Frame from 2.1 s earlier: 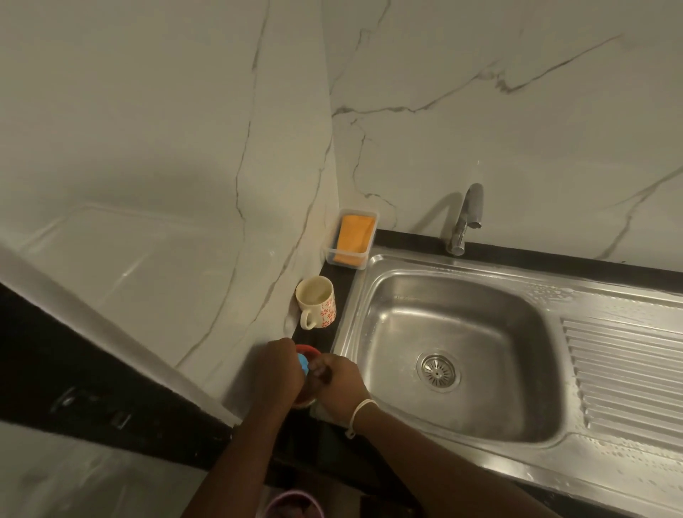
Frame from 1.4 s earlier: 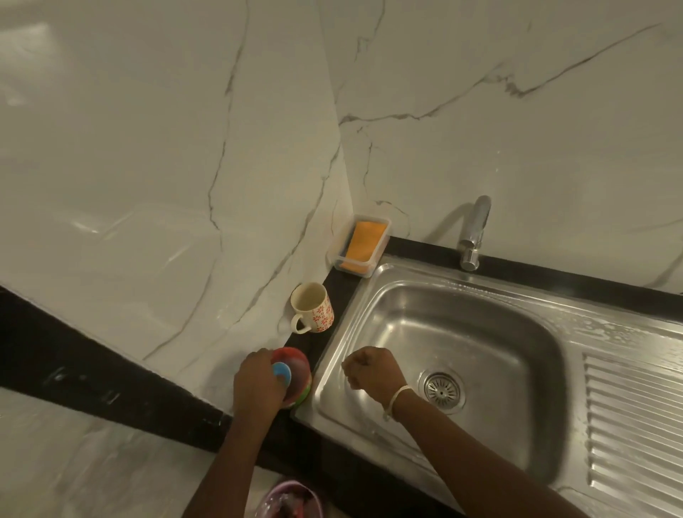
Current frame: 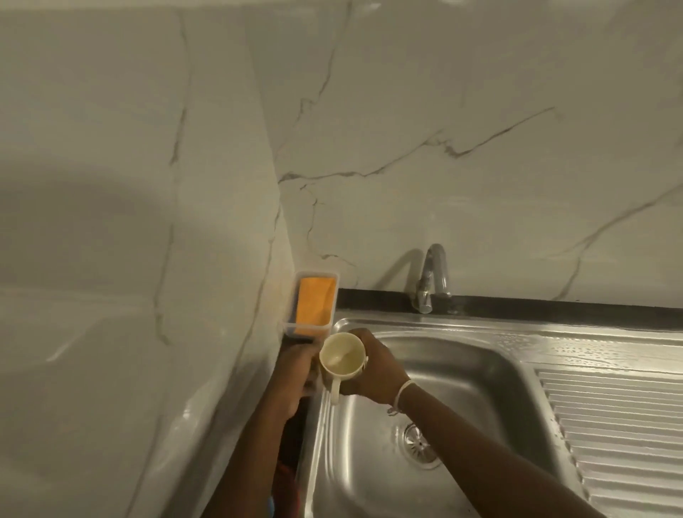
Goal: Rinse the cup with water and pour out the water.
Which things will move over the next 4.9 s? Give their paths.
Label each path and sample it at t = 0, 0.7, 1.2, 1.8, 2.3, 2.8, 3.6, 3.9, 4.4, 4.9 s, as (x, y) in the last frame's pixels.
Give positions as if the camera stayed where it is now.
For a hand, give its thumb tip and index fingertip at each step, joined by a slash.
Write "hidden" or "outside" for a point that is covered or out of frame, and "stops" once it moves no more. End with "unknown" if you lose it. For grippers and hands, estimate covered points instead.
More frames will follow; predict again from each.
cream mug with red flowers: (343, 360) (436, 341) (432, 330) (429, 329) (426, 332) (428, 331) (425, 331) (425, 332) (428, 334) (427, 338)
left hand: (325, 338)/(328, 351) (432, 334)/(430, 342) (422, 285)/(416, 298) (423, 297)/(414, 305) (414, 305)/(416, 311) (419, 296)/(418, 318) (418, 305)/(415, 321) (412, 295)/(411, 307) (411, 305)/(409, 310) (408, 309)/(408, 313)
right hand: (332, 388)/(345, 339) (449, 340)/(444, 325) (446, 332)/(435, 305) (441, 323)/(430, 301) (444, 328)/(430, 309) (445, 325)/(430, 304) (442, 317)/(429, 302) (441, 321)/(430, 305) (444, 323)/(430, 307) (444, 327)/(431, 309)

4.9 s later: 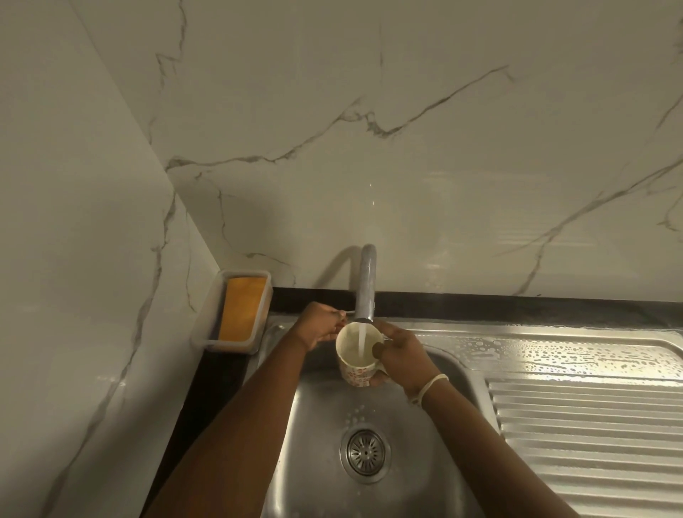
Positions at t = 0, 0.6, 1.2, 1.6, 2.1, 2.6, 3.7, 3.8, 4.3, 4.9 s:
cream mug with red flowers: (360, 354) (360, 355) (417, 378) (588, 464) outside outside outside outside outside (648, 482)
chrome tap lever: (348, 314) (350, 309) (360, 306) stops
left hand: (344, 317)/(345, 320) (348, 310)/(347, 313) (377, 354)/(376, 347) (473, 438)/(473, 441) outside outside outside/(599, 508) outside outside (559, 483)/(516, 438)
right hand: (375, 346)/(362, 322) (375, 350)/(361, 325) (437, 374)/(417, 348) (622, 458)/(583, 428) outside outside outside outside outside (621, 442)/(635, 442)

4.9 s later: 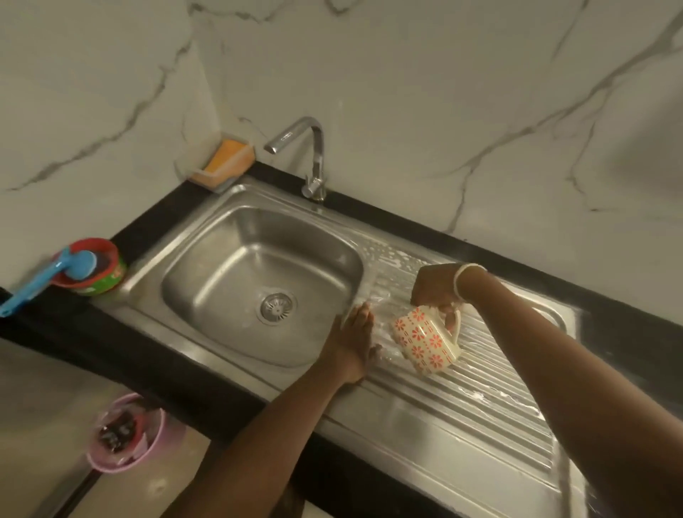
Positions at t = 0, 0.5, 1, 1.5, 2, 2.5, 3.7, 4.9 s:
cream mug with red flowers: (426, 340) (284, 244) (271, 217) (273, 209) (267, 199) stops
left hand: (380, 342)/(368, 308) (267, 215)/(267, 196) (304, 175)/(301, 177) (299, 171)/(295, 175) (291, 185)/(293, 186) (291, 184)/(293, 189) (291, 185)/(294, 187) (292, 184)/(288, 191)
right hand: (420, 306)/(434, 315) (297, 223)/(293, 218) (286, 202)/(288, 192) (290, 195)/(290, 188) (282, 188)/(282, 182) stops

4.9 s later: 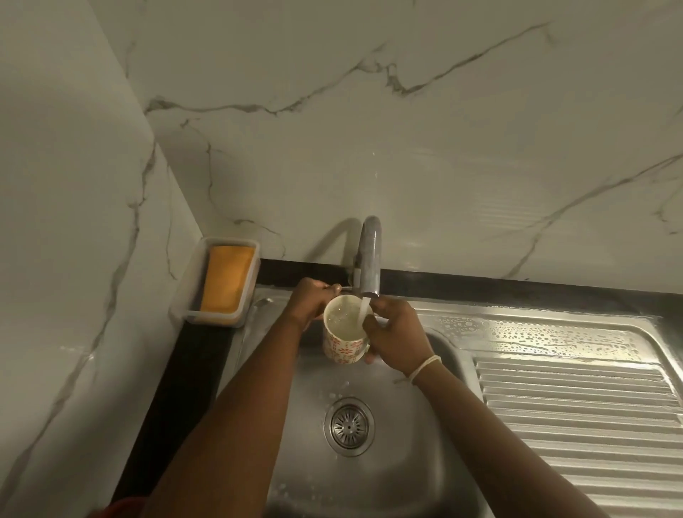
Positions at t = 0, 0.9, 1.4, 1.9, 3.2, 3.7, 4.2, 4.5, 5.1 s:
cream mug with red flowers: (346, 329) (371, 339) (600, 394) outside outside (615, 397) (527, 395) (611, 454) (551, 460)
left hand: (340, 288)/(340, 299) (358, 286)/(353, 290) (484, 355)/(477, 356) outside (679, 424)/(668, 385) (578, 371)/(538, 334) (486, 381)/(455, 342) (578, 440)/(522, 388) (496, 445)/(466, 412)
right hand: (366, 316)/(356, 302) (397, 330)/(381, 308) (632, 386)/(614, 360) outside outside (599, 357)/(601, 357) (535, 360)/(519, 356) (613, 415)/(606, 416) (534, 414)/(542, 421)

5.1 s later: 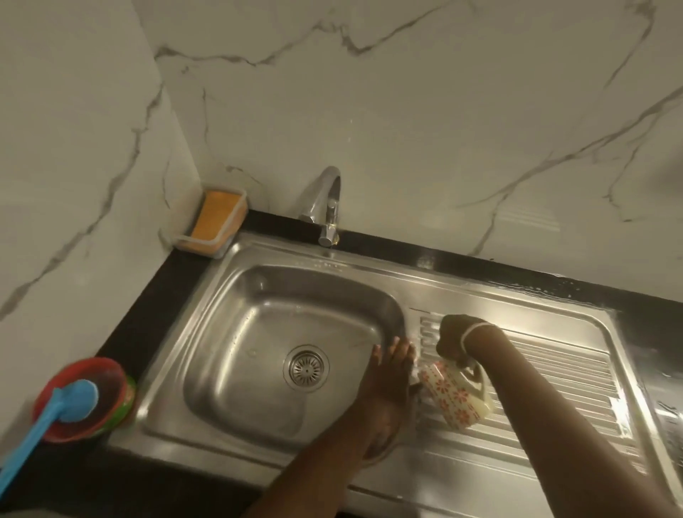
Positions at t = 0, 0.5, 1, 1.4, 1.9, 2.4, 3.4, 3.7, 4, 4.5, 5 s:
cream mug with red flowers: (454, 394) (319, 308) (308, 264) (299, 261) (304, 255) stops
left hand: (418, 386)/(405, 362) (312, 267)/(310, 244) (321, 229)/(321, 231) (319, 233)/(316, 242) (319, 234)/(316, 248) (320, 234)/(315, 247) (318, 232)/(310, 244) (318, 231)/(312, 244) (318, 232)/(310, 244) (318, 231)/(311, 244) (320, 230)/(309, 236)
right hand: (449, 356)/(453, 360) (323, 277)/(326, 282) (327, 243)/(319, 240) (322, 251)/(311, 239) (320, 254)/(317, 233) (319, 253)/(315, 235) (316, 258)/(314, 239) (316, 256)/(314, 238) (318, 257)/(317, 239) (316, 257)/(315, 238) (323, 260)/(321, 239)

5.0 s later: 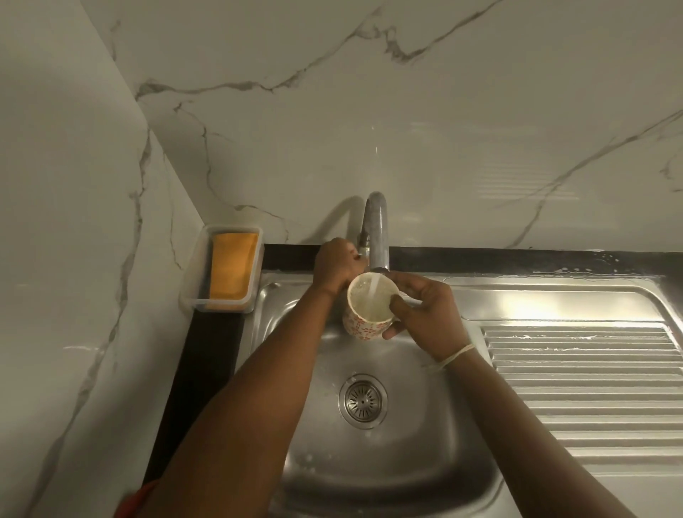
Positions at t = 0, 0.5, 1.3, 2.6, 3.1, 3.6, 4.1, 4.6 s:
cream mug with red flowers: (369, 305) (538, 344) outside outside outside outside (598, 410) (504, 401)
left hand: (363, 260)/(354, 271) (480, 331)/(465, 335) outside outside/(681, 438) outside/(645, 428) outside (541, 377)/(504, 342) (442, 397)/(409, 375)
right hand: (392, 303)/(383, 279) (567, 339)/(560, 316) outside outside outside outside (571, 363)/(567, 359) (507, 376)/(509, 380)

